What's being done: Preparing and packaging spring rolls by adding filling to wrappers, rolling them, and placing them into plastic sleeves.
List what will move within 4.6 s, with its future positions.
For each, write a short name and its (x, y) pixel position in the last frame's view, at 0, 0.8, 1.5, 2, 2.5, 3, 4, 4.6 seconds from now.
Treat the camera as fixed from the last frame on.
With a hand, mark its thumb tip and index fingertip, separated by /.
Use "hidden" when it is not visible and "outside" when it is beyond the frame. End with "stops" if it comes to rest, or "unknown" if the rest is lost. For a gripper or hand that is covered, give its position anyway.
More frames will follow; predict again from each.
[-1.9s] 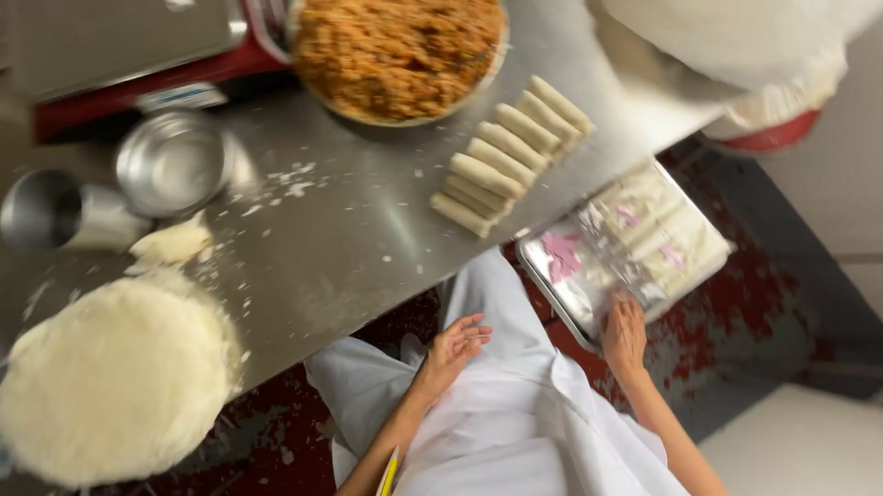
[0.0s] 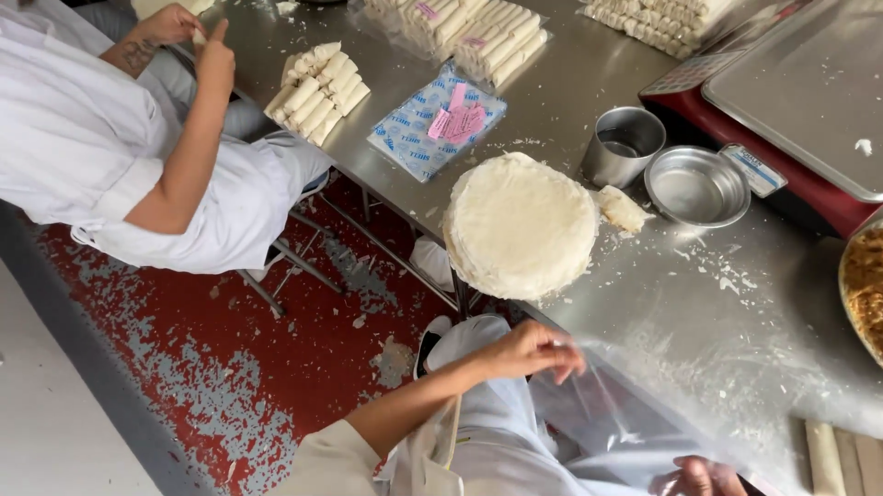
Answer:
clear plastic sleeve: (637, 411) (698, 429) (763, 406) (792, 386) (706, 404) (766, 385) (773, 408) (781, 400)
left hand: (575, 362)/(587, 364) (745, 396)/(713, 426) (775, 411)/(787, 408) (824, 468)/(845, 423) outside (673, 415)/(683, 432) outside/(692, 495) (735, 330)/(736, 312)
right hand: (706, 456)/(679, 465) (751, 417)/(750, 424) (803, 431)/(833, 410) (852, 445)/(865, 415) (732, 386)/(753, 334) (816, 402)/(857, 364) (847, 383)/(871, 352) (828, 416)/(794, 349)

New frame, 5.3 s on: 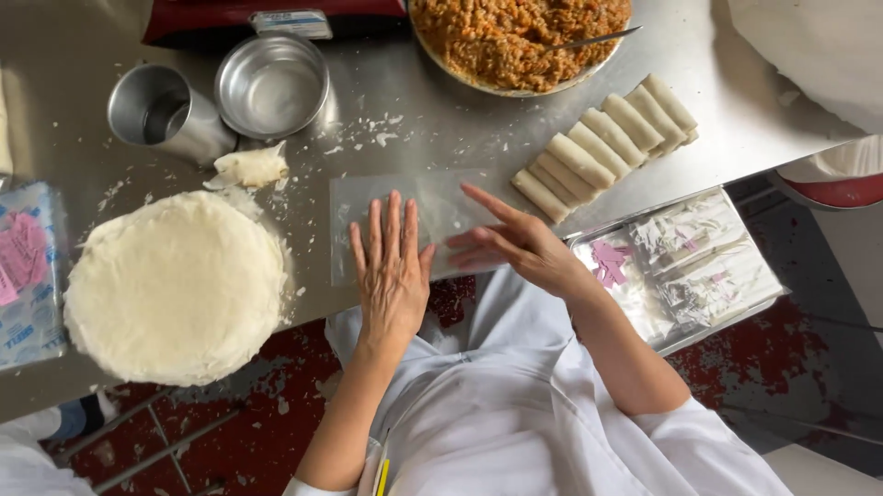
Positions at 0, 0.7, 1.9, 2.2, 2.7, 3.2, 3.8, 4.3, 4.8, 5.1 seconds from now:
bunch of four spring rolls: (582, 160) (581, 162) (513, 209) (503, 221) (500, 233) (465, 224) (571, 169) (498, 223) (477, 221) (472, 216)
left hand: (433, 248)/(410, 202) (559, 190)/(551, 159) (501, 207)/(507, 176) (508, 236)/(502, 195) (511, 244)/(510, 221) (475, 218)/(483, 198) (585, 183)/(571, 152) (507, 238)/(502, 199) (480, 212)/(465, 163) (473, 212)/(459, 164)
right hand: (486, 235)/(469, 189) (586, 179)/(589, 166) (520, 213)/(534, 178) (510, 240)/(525, 198) (512, 258)/(516, 217) (670, 149)/(674, 131) (621, 149)/(639, 124) (531, 223)/(534, 192) (485, 219)/(489, 186) (479, 203)/(479, 195)

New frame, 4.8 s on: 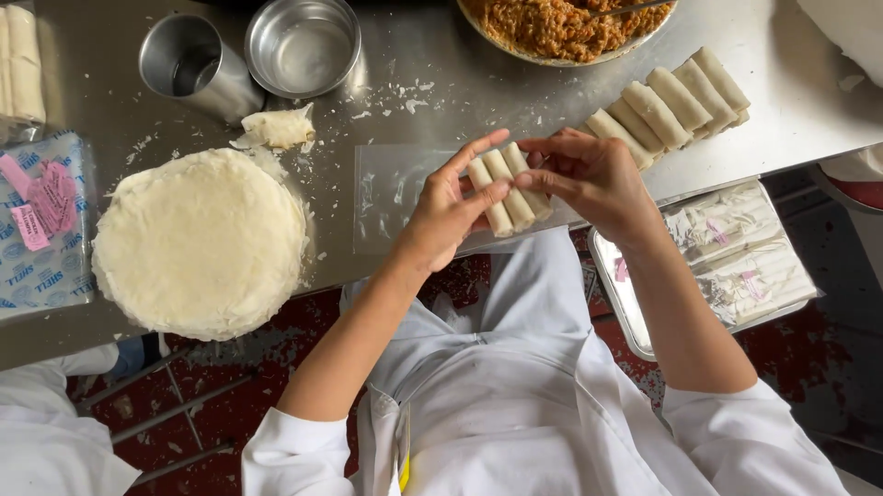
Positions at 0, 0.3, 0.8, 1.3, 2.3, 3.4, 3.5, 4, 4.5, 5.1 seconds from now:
clear plastic sleeve: (407, 196) (407, 196) (407, 196) (407, 196) (407, 196) (407, 196) (407, 196) (407, 196) (407, 196) (433, 192)
bunch of four spring rolls: (506, 189) (502, 182) (480, 191) (474, 191) (490, 209) (467, 242) (465, 244) (456, 231) (473, 240) (641, 212)
left hand: (511, 178)/(498, 128) (504, 179)/(492, 129) (458, 168)/(448, 134) (499, 170)/(477, 116) (514, 190)/(516, 159) (497, 231)/(495, 189) (478, 208)/(498, 206) (419, 218)/(412, 167) (436, 210)/(445, 188) (499, 192)/(494, 205)
right hand: (516, 186)/(522, 152) (511, 169)/(511, 160) (490, 209)/(493, 157) (525, 212)/(536, 156) (612, 141)/(596, 119) (495, 244)/(477, 206) (501, 242)/(480, 195) (476, 263)/(475, 197) (483, 271)/(472, 194) (659, 248)/(670, 187)

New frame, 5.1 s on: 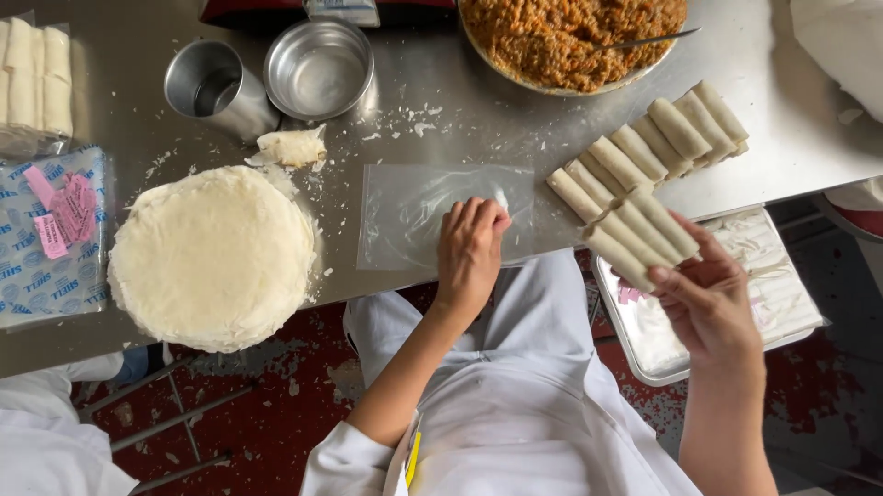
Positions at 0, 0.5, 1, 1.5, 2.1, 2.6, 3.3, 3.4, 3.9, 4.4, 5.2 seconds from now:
clear plastic sleeve: (439, 215) (444, 201) (430, 218) (490, 214) (483, 218) (470, 213) (482, 220) (484, 221) (471, 220) stops
bunch of four spring rolls: (640, 240) (548, 257) (525, 278) (473, 209) (454, 191) (429, 225) (462, 216) (463, 222) (441, 223) stops
pair of spring rolls: hidden hidden hidden hidden hidden hidden (637, 157) (637, 157) (637, 157) (665, 160) (622, 202)
left hand: (503, 217)/(497, 229) (519, 240)/(515, 246) (515, 249)/(517, 242) (533, 299)/(531, 300) (497, 306)/(507, 294) (398, 246)/(384, 178) (462, 228)/(463, 187) (476, 228)/(477, 187) (587, 190)/(580, 149) (572, 173)/(575, 131) (615, 215)/(624, 176)
right hand: (658, 276)/(669, 217) (568, 293)/(570, 236) (518, 314)/(524, 264) (496, 246)/(500, 208) (454, 230)/(481, 178) (451, 251)/(448, 189) (492, 227)/(478, 206) (496, 230)/(480, 206) (666, 175)/(658, 150) (664, 175)/(693, 138) (622, 216)/(641, 185)

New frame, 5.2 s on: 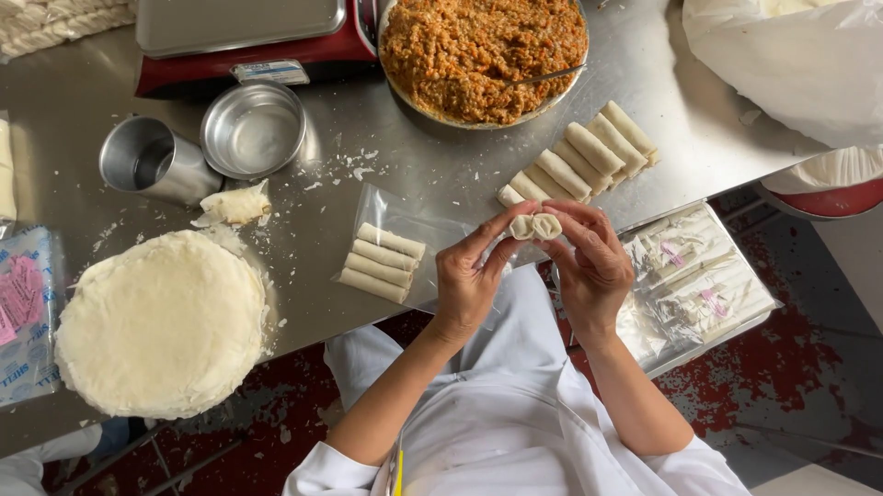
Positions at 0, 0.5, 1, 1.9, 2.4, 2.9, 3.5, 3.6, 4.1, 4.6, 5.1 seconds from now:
pair of spring rolls: (535, 226) (495, 229) (465, 246) (553, 252) (524, 295) (439, 237) (401, 225) (402, 226) (380, 233) (365, 233) (374, 230)
left hand: (528, 241)/(527, 205) (491, 236)/(490, 200) (478, 241)/(464, 195) (460, 266)/(468, 224) (508, 270)/(513, 277) (389, 304)/(387, 235) (470, 213)/(466, 191) (466, 206)/(465, 191) (471, 204)/(478, 202) (457, 202)/(464, 195) (379, 265)/(347, 223)
right hand: (538, 239)/(547, 209) (502, 239)/(510, 204) (482, 262)/(462, 221) (576, 266)/(570, 241) (528, 298)/(525, 270) (460, 255)/(459, 228) (447, 231)/(447, 203) (446, 232)/(446, 215) (454, 255)/(454, 262) (451, 252)/(434, 245) (435, 262)/(407, 228)

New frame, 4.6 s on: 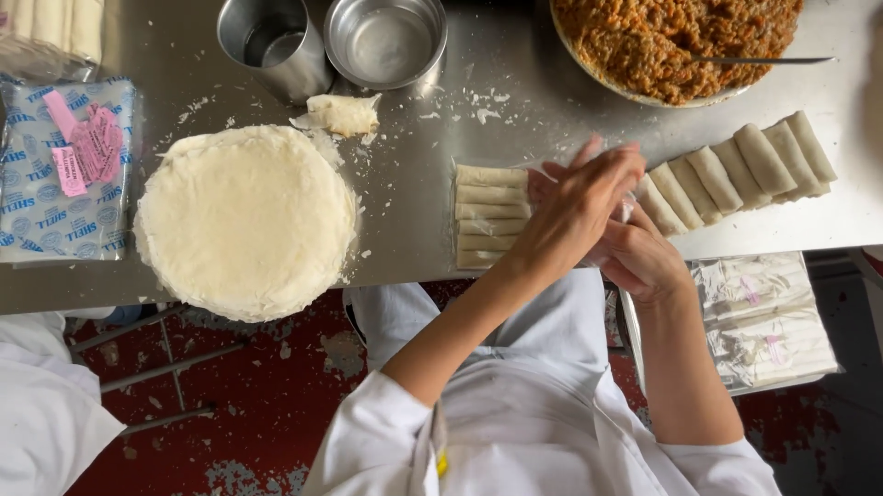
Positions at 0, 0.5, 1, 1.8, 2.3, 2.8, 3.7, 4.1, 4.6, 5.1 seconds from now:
clear plastic sleeve: (531, 216) (547, 218) (542, 221) (541, 223) (552, 238) stops
pair of spring rolls: (666, 200) (666, 200) (666, 200) (666, 200) (666, 200) (660, 193) (625, 197) (612, 212) (607, 221) (602, 275)
left hand: (616, 179)/(627, 173) (502, 224)/(482, 169) (504, 240)/(517, 191) (499, 242)/(485, 186) (582, 239)/(582, 185) (660, 223)/(655, 192) (616, 193)/(619, 165) (604, 213)/(620, 177) (608, 234)/(613, 200) (622, 289)/(620, 224)
right hand: (581, 231)/(569, 219) (579, 239)/(547, 193) (581, 219)/(556, 171) (587, 234)/(567, 182) (704, 267)/(676, 232) (678, 213)/(694, 212) (663, 203)/(666, 167) (628, 216)/(634, 185) (622, 236)/(640, 201) (606, 279)/(627, 266)

